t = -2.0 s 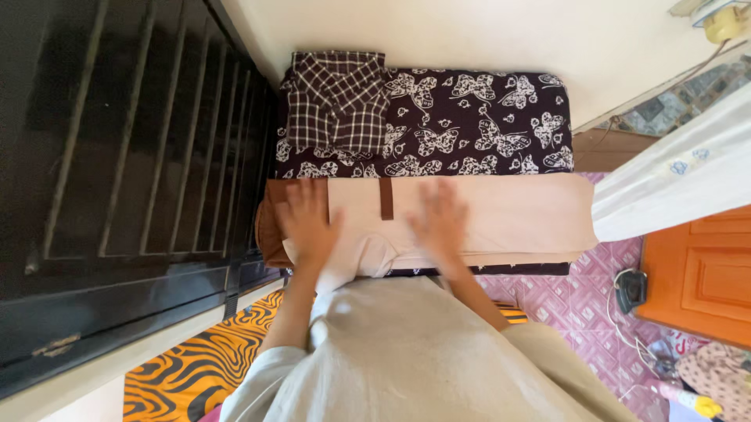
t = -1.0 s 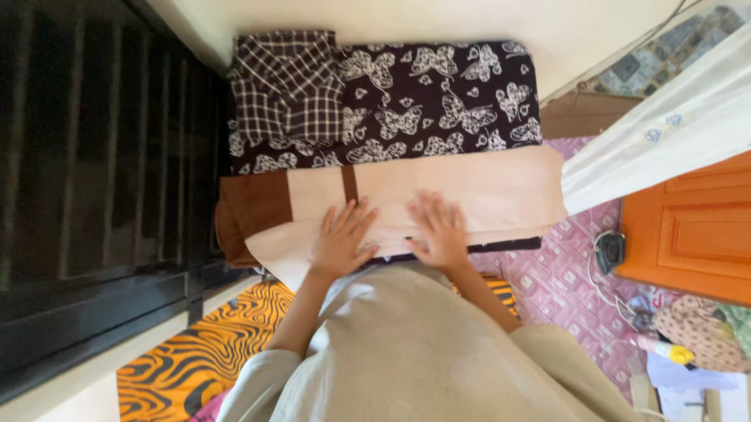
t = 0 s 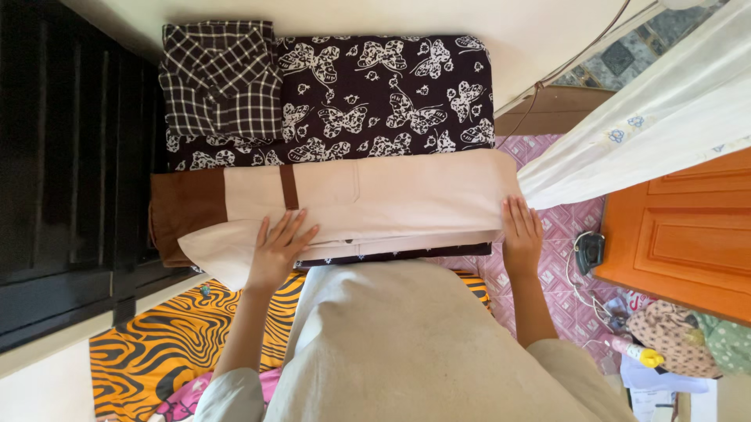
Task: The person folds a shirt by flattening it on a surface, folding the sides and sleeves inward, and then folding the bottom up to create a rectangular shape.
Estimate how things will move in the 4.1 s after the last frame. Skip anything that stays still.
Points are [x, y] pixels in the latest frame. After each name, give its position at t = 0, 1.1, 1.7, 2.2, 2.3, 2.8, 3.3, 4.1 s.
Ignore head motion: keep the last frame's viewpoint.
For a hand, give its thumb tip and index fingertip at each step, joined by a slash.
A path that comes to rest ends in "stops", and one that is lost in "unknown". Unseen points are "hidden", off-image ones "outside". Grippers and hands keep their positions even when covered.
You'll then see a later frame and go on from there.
left hand: [307, 246]/[317, 225] [373, 202]/[365, 169] [427, 214]/[436, 183] [315, 192]/[296, 163] [289, 192]/[258, 165] [229, 192]/[189, 168] [254, 197]/[222, 166] [291, 206]/[284, 177]
right hand: [513, 222]/[506, 200] [408, 203]/[415, 170] [428, 191]/[433, 166] [430, 185]/[445, 153] [431, 184]/[447, 154] [437, 178]/[460, 154] [326, 201]/[331, 166] [293, 201]/[290, 169]

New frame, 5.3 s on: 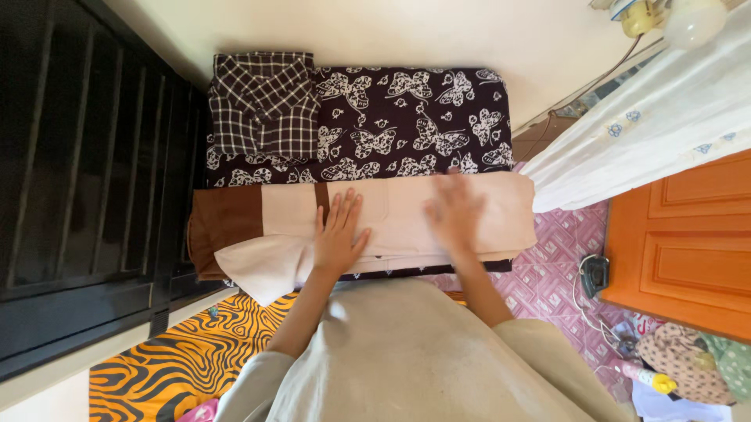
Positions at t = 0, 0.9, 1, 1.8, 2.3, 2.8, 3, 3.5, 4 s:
left hand: [367, 230]/[357, 196] [249, 264]/[213, 268] [252, 267]/[221, 277] [263, 285]/[281, 283] [250, 274]/[268, 242] [298, 300]/[291, 277] [287, 276]/[291, 262] [246, 255]/[260, 240] [282, 284]/[305, 273]
right hand: [426, 205]/[435, 177] [408, 226]/[409, 214] [380, 237]/[378, 232] [335, 269]/[333, 283] [318, 272]/[310, 279] [314, 246]/[293, 252] [312, 249]/[295, 246] [300, 286]/[300, 283] [302, 224]/[290, 219]

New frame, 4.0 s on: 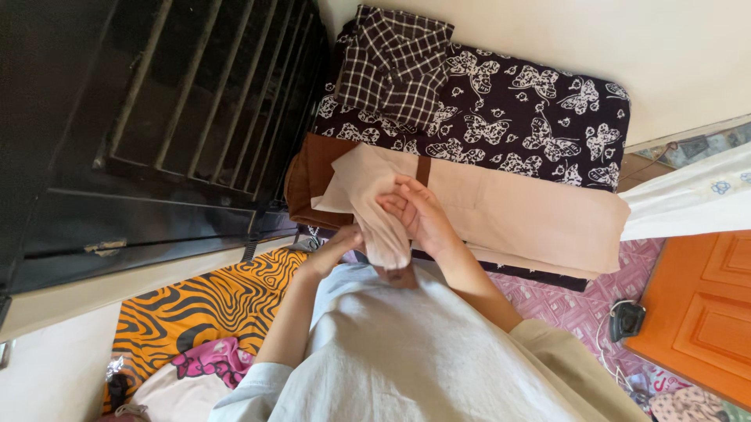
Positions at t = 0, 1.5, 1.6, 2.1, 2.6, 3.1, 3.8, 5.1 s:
beige shirt with brown trim: [455, 209] [477, 201] [464, 206] [451, 210] [449, 211] [450, 212] [448, 211] [457, 205]
left hand: [364, 239]/[381, 236] [343, 171]/[335, 153] [342, 164]/[334, 153] [321, 157]/[321, 151] [329, 144]/[324, 145] [418, 243]/[408, 239] [415, 243]/[414, 239] [428, 179]/[421, 149]
right hand: [405, 186]/[392, 179] [704, 224]/[708, 208] [643, 221]/[644, 215] [616, 239]/[613, 231] [603, 248]/[599, 242] [617, 233]/[616, 232] [608, 234]/[616, 230] [552, 213]/[576, 196]

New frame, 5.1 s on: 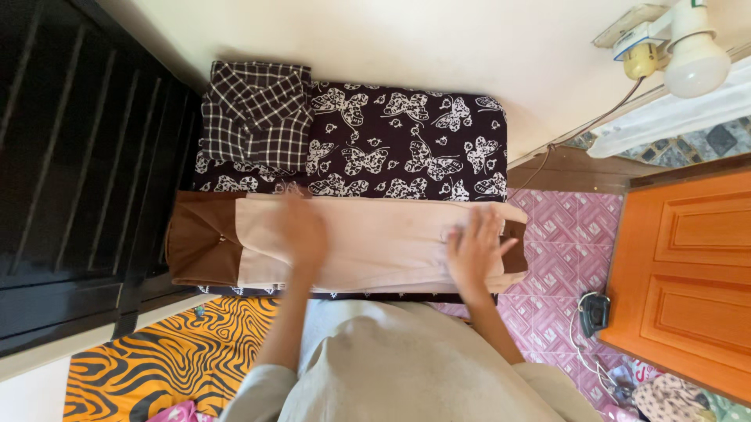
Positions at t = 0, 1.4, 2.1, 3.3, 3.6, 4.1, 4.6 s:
left hand: [322, 218]/[308, 190] [258, 212]/[238, 189] [232, 210]/[217, 194] [239, 193]/[222, 187] [390, 258]/[389, 223] [268, 214]/[245, 186] [323, 236]/[315, 201]
right hand: [458, 227]/[477, 205] [416, 245]/[417, 214] [483, 235]/[494, 213] [513, 229]/[529, 215] [394, 246]/[394, 218] [462, 231]/[484, 209] [404, 236]/[417, 207]

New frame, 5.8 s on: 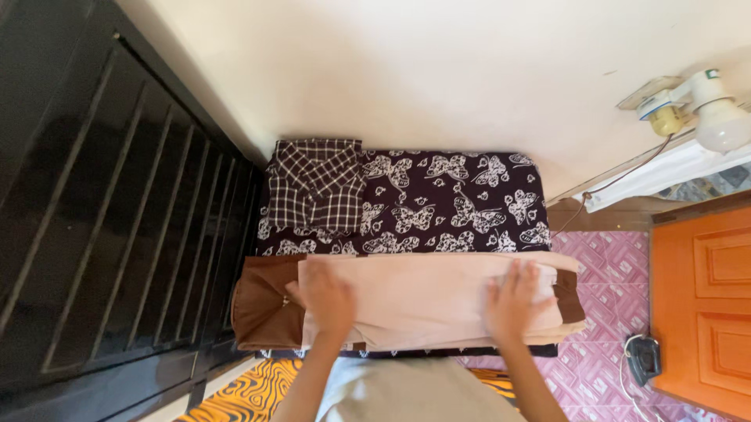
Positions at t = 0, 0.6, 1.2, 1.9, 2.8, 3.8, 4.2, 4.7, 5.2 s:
left hand: [352, 289]/[335, 256] [325, 289]/[305, 260] [387, 306]/[380, 271] [420, 322]/[418, 284] [404, 310]/[402, 276] [289, 269]/[275, 265] [284, 264]/[277, 266] [280, 251]/[275, 255] [289, 261]/[279, 265]
right hand: [487, 282]/[509, 260] [498, 287]/[516, 262] [439, 304]/[443, 274] [419, 307]/[415, 280] [404, 307]/[406, 275] [387, 356]/[387, 336] [378, 346]/[385, 328] [390, 357]/[384, 351] [381, 342]/[389, 332]

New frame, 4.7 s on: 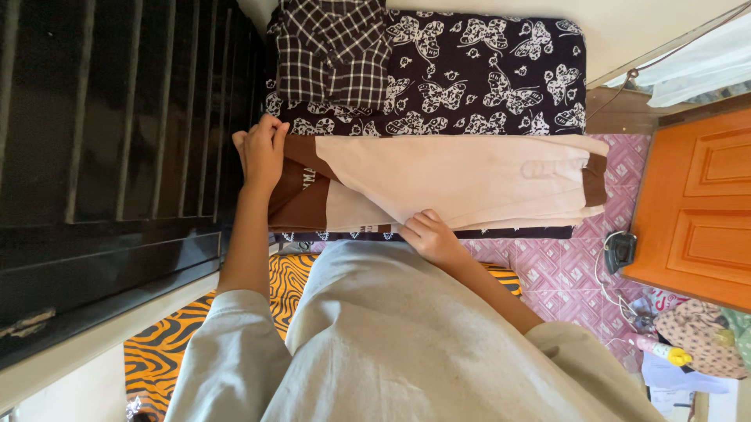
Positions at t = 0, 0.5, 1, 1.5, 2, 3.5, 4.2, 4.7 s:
left hand: [286, 123]/[280, 129] [295, 137]/[285, 142] [292, 131]/[280, 136] [342, 184]/[347, 175] [312, 169]/[319, 161] [332, 174]/[312, 142] [402, 206]/[404, 172] [418, 234]/[404, 170]
right hand: [407, 239]/[402, 232] [397, 225]/[406, 215] [394, 231]/[399, 219] [401, 218]/[409, 207] [400, 237]/[399, 234] [463, 198]/[477, 169] [415, 193]/[423, 159] [528, 164]/[552, 143]

